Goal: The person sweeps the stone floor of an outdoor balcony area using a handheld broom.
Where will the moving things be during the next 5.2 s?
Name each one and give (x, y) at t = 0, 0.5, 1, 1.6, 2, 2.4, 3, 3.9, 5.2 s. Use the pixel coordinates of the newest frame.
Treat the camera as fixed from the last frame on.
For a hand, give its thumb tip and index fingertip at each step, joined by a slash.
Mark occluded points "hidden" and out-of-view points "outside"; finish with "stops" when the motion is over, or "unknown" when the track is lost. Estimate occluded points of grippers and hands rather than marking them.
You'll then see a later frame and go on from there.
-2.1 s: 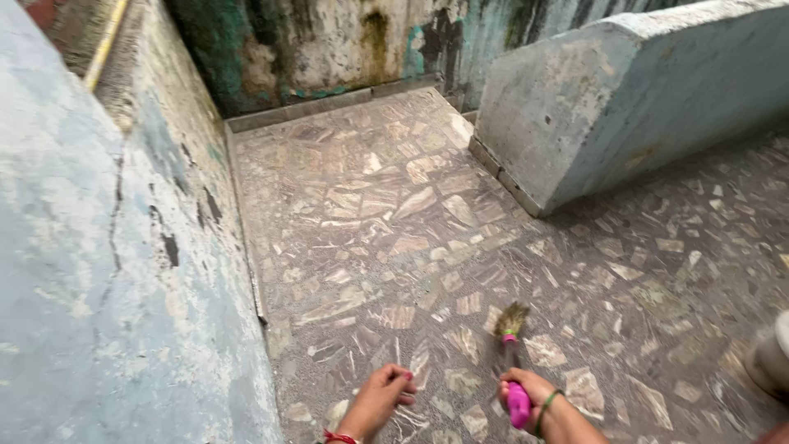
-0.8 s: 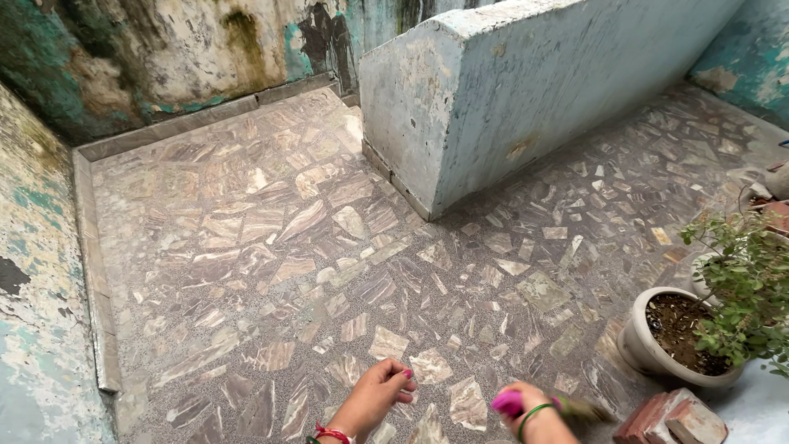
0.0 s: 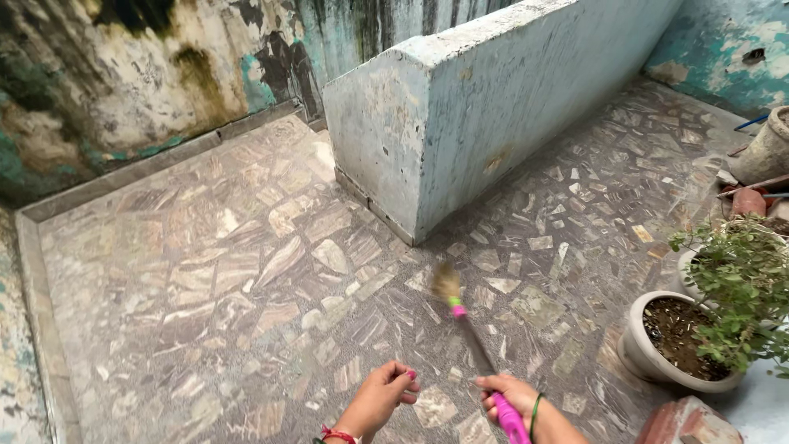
grass broom with pink handle: (476, 347) (434, 347) (359, 299) (420, 287) (395, 249) (402, 273) (380, 265) (353, 278) (344, 313)
left hand: (409, 374)/(410, 381) (377, 348)/(380, 352) (329, 364)/(333, 363) (294, 350)/(302, 350) (310, 357)/(320, 360) (305, 335)/(312, 337) (294, 338)/(303, 340) (272, 351)/(281, 353) (231, 393)/(241, 393)
right hand: (480, 384)/(485, 386) (449, 380)/(455, 380) (431, 301)/(434, 290) (450, 259)/(444, 243) (432, 239)/(429, 226) (431, 247)/(421, 233) (421, 248)/(414, 237) (394, 259)/(389, 249) (374, 290)/(366, 277)

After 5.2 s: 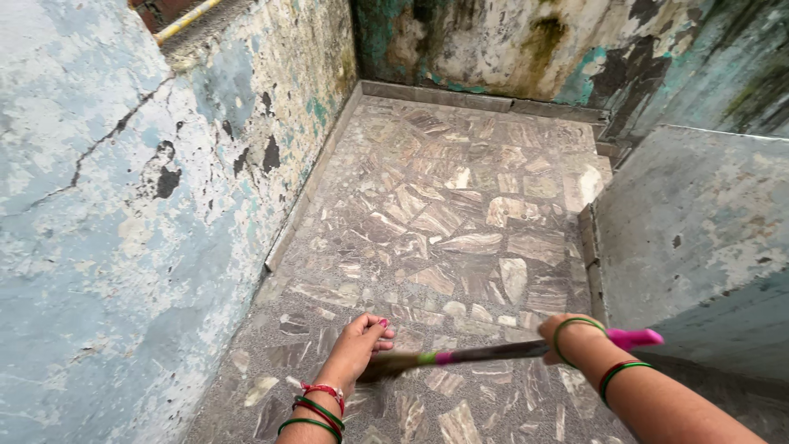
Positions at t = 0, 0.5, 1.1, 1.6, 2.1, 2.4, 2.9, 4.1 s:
grass broom with pink handle: (501, 352) (469, 315) (465, 334) (487, 264) (543, 250) (555, 273) (539, 245) (472, 242)
left hand: (383, 324)/(387, 330) (353, 323)/(359, 330) (342, 308)/(347, 315) (369, 277)/(375, 285) (395, 258)/(400, 264) (406, 251)/(410, 257) (403, 254)/(407, 260) (346, 271)/(351, 274)
right hand: (547, 365)/(548, 344) (512, 338)/(520, 323) (506, 341)/(511, 324) (529, 269)/(533, 256) (586, 261)/(591, 251) (604, 272)/(604, 259) (584, 254)/(585, 249) (513, 246)/(514, 236)

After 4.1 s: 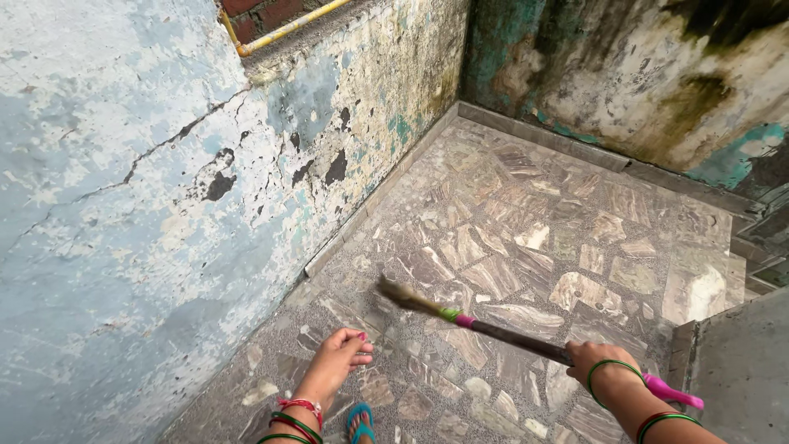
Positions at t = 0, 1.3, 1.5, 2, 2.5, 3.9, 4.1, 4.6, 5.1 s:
grass broom with pink handle: (520, 340) (454, 298) (443, 300) (425, 292) (426, 285) (483, 314) (482, 310) (452, 341) (520, 361)
left hand: (361, 336)/(367, 340) (308, 258)/(312, 264) (296, 255)/(301, 262) (299, 261)/(304, 267) (290, 266)/(295, 274) (326, 268)/(329, 276) (338, 271)/(341, 279) (345, 267)/(347, 276) (392, 290)/(394, 297)
right hand: (570, 369)/(577, 354) (495, 316)/(503, 302) (479, 313)/(485, 300) (459, 304)/(469, 294) (462, 303)/(469, 291) (500, 349)/(517, 347) (506, 348)/(523, 343) (488, 370)/(495, 362) (549, 410)/(564, 400)

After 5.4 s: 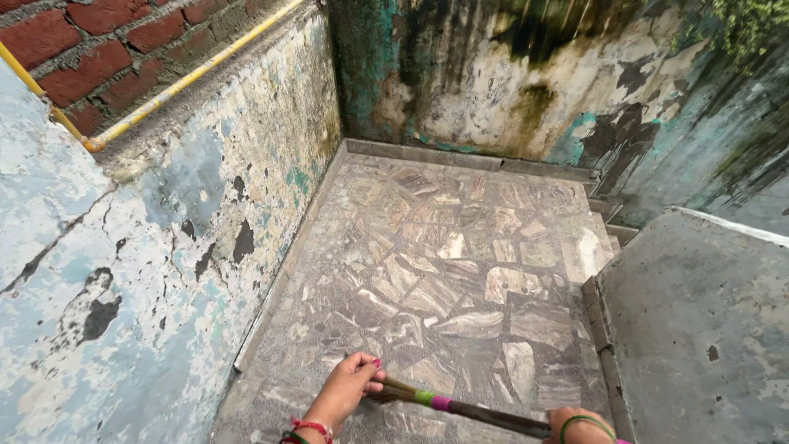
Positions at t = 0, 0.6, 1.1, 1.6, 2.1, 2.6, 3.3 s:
grass broom with pink handle: (496, 417) (533, 410) (604, 426) outside (570, 389) (473, 358) (619, 362)
left hand: (375, 362)/(378, 368) (403, 374)/(406, 380) (430, 373)/(431, 382) (458, 374)/(457, 383) (439, 368)/(439, 376) (372, 373)/(374, 380) (453, 369)/(454, 376)
right hand: (547, 443)/(555, 429) outside/(598, 439) outside outside (661, 419)/(644, 391) (517, 360)/(505, 347) (697, 377)/(691, 354)

